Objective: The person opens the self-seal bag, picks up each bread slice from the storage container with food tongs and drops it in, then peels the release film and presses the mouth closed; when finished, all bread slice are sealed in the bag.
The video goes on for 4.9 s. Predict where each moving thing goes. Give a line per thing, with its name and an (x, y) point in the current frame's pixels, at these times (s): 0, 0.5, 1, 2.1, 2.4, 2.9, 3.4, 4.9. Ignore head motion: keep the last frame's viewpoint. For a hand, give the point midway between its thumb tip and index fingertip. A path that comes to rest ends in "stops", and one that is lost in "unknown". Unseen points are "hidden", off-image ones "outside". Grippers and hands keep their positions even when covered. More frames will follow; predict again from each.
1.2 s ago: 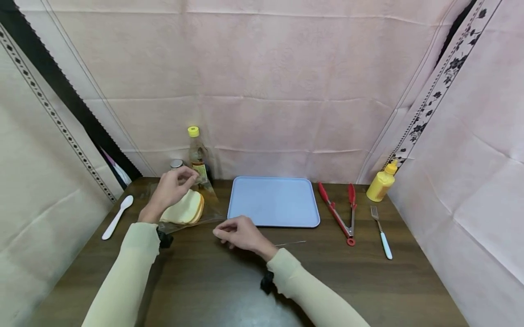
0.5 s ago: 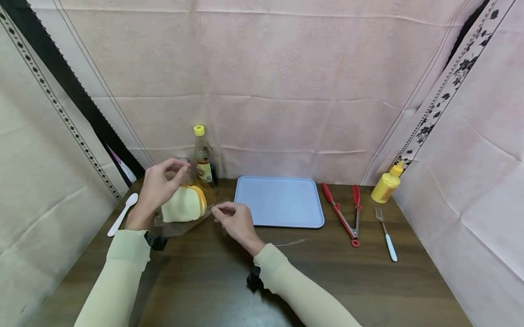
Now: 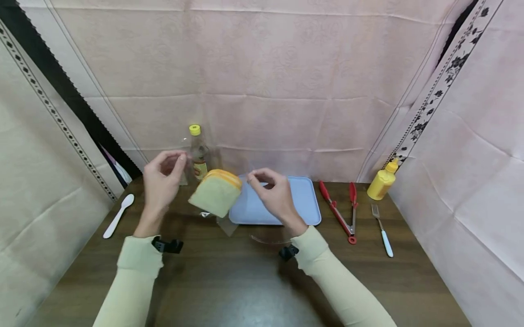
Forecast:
clear self-seal bag with bread slices: (215, 192) (252, 187) (264, 195) (271, 207) (275, 207) (274, 210) (274, 205) (183, 230)
left hand: (188, 156) (215, 152) (226, 155) (229, 169) (230, 174) (230, 173) (237, 178) (160, 192)
right hand: (244, 178) (281, 159) (302, 163) (314, 175) (318, 177) (323, 182) (314, 183) (215, 191)

